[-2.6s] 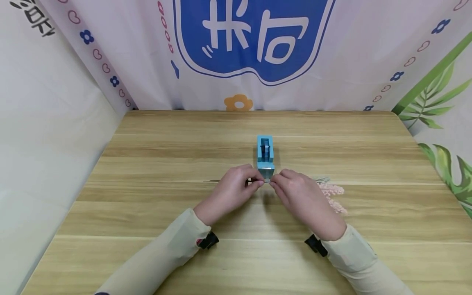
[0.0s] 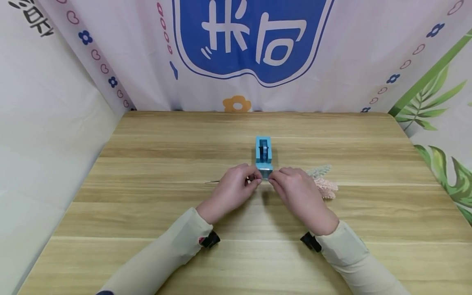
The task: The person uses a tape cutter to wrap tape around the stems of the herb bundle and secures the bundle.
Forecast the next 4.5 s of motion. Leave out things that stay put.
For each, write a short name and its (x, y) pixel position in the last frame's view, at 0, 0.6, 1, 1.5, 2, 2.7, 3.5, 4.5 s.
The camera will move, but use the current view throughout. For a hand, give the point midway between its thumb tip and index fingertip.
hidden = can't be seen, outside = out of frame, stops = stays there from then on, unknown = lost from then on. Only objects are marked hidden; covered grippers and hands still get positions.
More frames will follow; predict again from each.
left hand: (254, 181) (256, 180) (255, 180) (256, 178) (255, 177) (256, 178) (255, 157) (255, 157)

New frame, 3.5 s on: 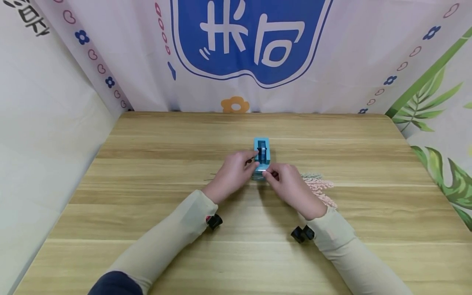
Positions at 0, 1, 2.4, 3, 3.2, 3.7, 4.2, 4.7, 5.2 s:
left hand: (254, 158) (253, 159) (254, 158) (254, 158) (254, 158) (254, 159) (253, 158) (252, 166) (256, 178)

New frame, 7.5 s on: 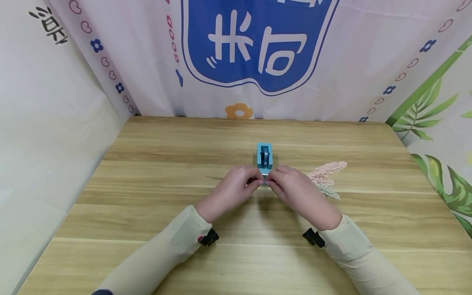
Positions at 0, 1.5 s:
pink and green herb bundle: (280, 180) (278, 195)
left hand: (257, 183) (254, 194)
right hand: (260, 184) (264, 195)

